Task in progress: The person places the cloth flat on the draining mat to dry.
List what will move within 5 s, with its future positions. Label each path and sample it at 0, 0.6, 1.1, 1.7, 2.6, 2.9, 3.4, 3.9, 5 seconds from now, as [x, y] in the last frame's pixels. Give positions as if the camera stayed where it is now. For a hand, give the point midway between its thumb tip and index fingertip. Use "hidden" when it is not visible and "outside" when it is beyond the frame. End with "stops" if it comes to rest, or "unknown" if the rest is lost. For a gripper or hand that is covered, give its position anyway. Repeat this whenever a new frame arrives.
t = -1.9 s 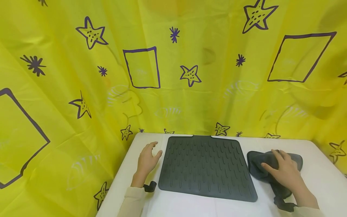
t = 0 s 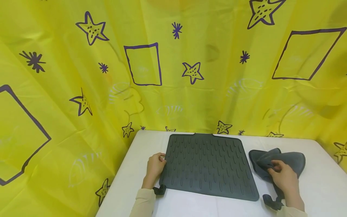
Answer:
dark gray cloth: [275, 167] [273, 167] [270, 168] [261, 160] [244, 156] [239, 156] [232, 154] [221, 154] [201, 159]
right hand: [276, 166] [280, 164] [283, 160] [278, 153] [260, 147] [254, 146] [247, 146] [234, 147] [212, 147]

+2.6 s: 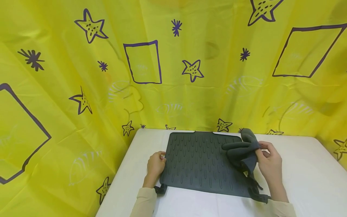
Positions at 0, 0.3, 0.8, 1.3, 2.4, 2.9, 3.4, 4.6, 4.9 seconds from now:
dark gray cloth: [244, 154] [239, 153] [232, 152] [221, 152] [202, 157] [199, 157] [199, 157] [201, 158] [204, 159]
left hand: [168, 156] [168, 156] [168, 156] [168, 156] [168, 157] [168, 156] [179, 157] [185, 158] [180, 154]
right hand: [260, 145] [254, 144] [247, 144] [234, 145] [212, 145] [209, 152] [211, 162] [222, 171] [234, 166]

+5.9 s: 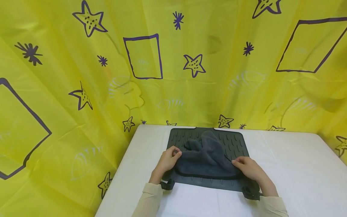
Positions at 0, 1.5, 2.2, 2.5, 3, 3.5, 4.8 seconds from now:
left hand: [183, 153] [183, 152] [181, 154] [179, 154] [178, 157] [180, 156] [178, 154]
right hand: [236, 164] [241, 168] [246, 171] [247, 172] [248, 174] [244, 169] [244, 165]

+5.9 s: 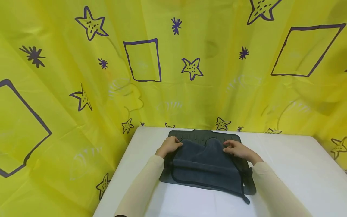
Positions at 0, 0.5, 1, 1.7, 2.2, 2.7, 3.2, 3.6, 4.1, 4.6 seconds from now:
dark gray cloth: [206, 165] [206, 164] [206, 163] [206, 162] [206, 162] [205, 162] stops
left hand: [183, 144] [183, 145] [181, 145] [180, 143] [180, 144] [178, 142] [178, 135] [179, 136] [179, 144] [177, 152]
right hand: [226, 148] [227, 151] [231, 149] [230, 148] [230, 150] [231, 150] [233, 143] [234, 144] [232, 149] [235, 159]

